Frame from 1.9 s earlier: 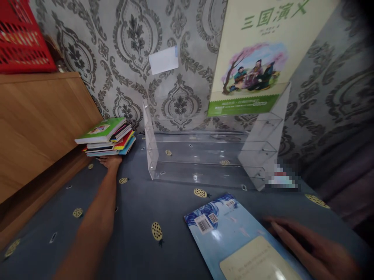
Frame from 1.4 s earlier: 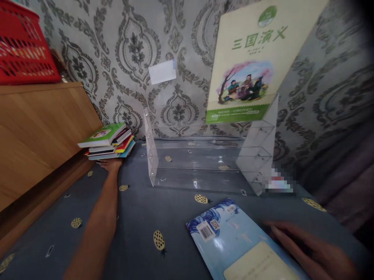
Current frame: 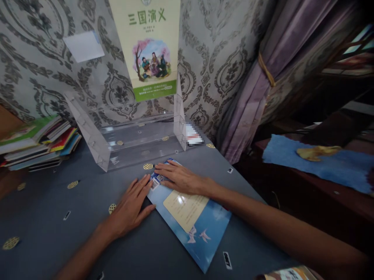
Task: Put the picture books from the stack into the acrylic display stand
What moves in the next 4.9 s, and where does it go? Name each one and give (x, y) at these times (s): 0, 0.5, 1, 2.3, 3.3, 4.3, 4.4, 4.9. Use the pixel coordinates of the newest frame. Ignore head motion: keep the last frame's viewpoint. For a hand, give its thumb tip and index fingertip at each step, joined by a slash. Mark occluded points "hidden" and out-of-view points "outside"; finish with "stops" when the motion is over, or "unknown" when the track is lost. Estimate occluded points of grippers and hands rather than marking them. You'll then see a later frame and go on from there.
blue fairy-tale picture book: (187, 209) (192, 207) (204, 205) (199, 201) (210, 202) (206, 202) (206, 202) (204, 197)
left hand: (153, 205)/(155, 180) (160, 199)/(163, 176) (173, 188)/(171, 170) (167, 185)/(167, 174) stops
right hand: (160, 183)/(152, 173) (172, 173)/(168, 161) (191, 165)/(187, 157) (165, 178)/(159, 168) (203, 169)/(197, 158) (240, 244)/(224, 196) (245, 250)/(227, 199) (234, 246)/(217, 202)

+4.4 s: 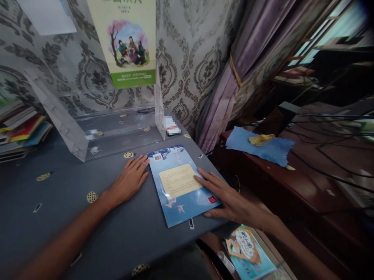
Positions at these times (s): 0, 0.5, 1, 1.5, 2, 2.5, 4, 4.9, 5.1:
left hand: (148, 172)/(150, 161) (147, 172)/(149, 160) (145, 172)/(150, 161) (145, 172)/(149, 160) (145, 171)/(149, 160) (160, 166)/(162, 158) (202, 212)/(211, 198) (199, 204)/(201, 200) (177, 187)/(181, 182)
right hand: (205, 213)/(195, 177) (198, 211)/(188, 180) (154, 203)/(148, 183) (166, 217)/(157, 198) (197, 206)/(190, 186) (203, 202)/(198, 184) (218, 192)/(212, 178) (172, 158)/(169, 150) (177, 163)/(173, 154)

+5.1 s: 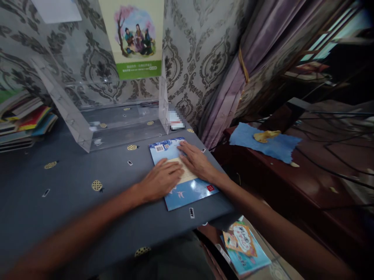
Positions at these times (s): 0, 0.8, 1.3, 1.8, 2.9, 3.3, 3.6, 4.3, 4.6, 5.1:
blue fairy-tale picture book: (181, 171) (183, 181) (199, 189) (170, 154) (172, 175) stops
left hand: (179, 179)/(184, 175) (163, 181)/(175, 180) (161, 186)/(163, 182) (142, 149)/(150, 155) (147, 164)/(150, 156) (148, 164)/(150, 159) (149, 168)/(149, 158) stops
right hand: (180, 156)/(176, 148) (188, 174)/(182, 162) (209, 167)/(188, 175) (196, 165)/(187, 153) (138, 161)/(136, 150) (166, 145)/(163, 140) (172, 141)/(167, 139) (172, 140)/(165, 137) (171, 144)/(166, 141) (180, 162)/(174, 153)

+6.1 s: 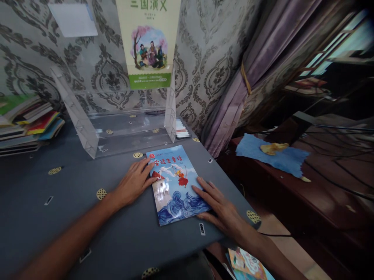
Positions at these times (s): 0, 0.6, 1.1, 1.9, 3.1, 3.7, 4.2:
blue fairy-tale picture book: (175, 183) (176, 182) (175, 182) (166, 189) (143, 192) stops
left hand: (156, 178)/(155, 165) (157, 179)/(156, 165) (157, 178)/(156, 164) (150, 172)/(154, 165) (178, 185)/(175, 177) stops
right hand: (197, 211)/(192, 186) (172, 245)/(164, 211) (178, 216)/(173, 196) (189, 161)/(180, 157) (192, 161)/(184, 160) (191, 177)/(185, 179) (194, 183)/(194, 190)

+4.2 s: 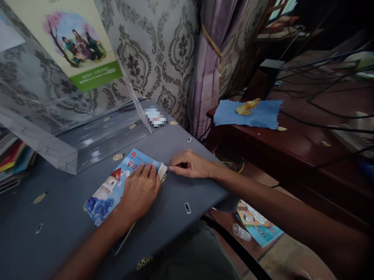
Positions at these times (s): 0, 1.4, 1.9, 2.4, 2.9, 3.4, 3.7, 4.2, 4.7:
blue fairy-tale picture book: (124, 193) (124, 193) (125, 192) (127, 191) (126, 191) (125, 192) (125, 191) (123, 190) (116, 192)
left hand: (156, 175)/(156, 167) (159, 178)/(159, 167) (160, 181)/(167, 169) (164, 181)/(168, 169) (164, 181)/(168, 170) (164, 181)/(167, 172) (165, 181)/(167, 177) (132, 248)/(138, 204) (132, 232)/(134, 206)
right hand: (169, 168)/(173, 175) (170, 172)/(170, 175) (169, 163)/(161, 162) (136, 148)/(129, 149) (142, 152)/(138, 158) (167, 167)/(159, 171) (171, 176)/(159, 174) (161, 181)/(154, 168) (146, 170)/(140, 164)

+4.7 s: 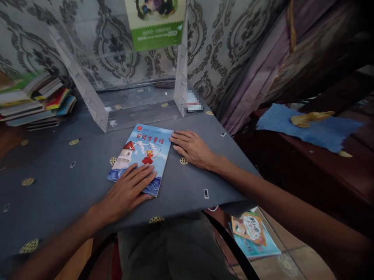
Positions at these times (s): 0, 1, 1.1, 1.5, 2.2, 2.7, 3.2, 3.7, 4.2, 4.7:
left hand: (152, 194)/(157, 175) (152, 191)/(156, 186) (152, 189)/(157, 185) (152, 188)/(159, 185) (148, 196)/(159, 191) (138, 205)/(149, 193) (112, 183)/(116, 184) (133, 163)/(135, 154) (140, 146)/(140, 136) (137, 142)/(138, 133)
right hand: (174, 148)/(167, 140) (169, 187)/(154, 181) (169, 187)/(154, 180) (169, 186)/(155, 179) (167, 209)/(154, 202) (168, 208)/(154, 205) (158, 205)/(151, 203) (148, 199)/(141, 179) (155, 145)/(157, 131) (157, 144)/(160, 130)

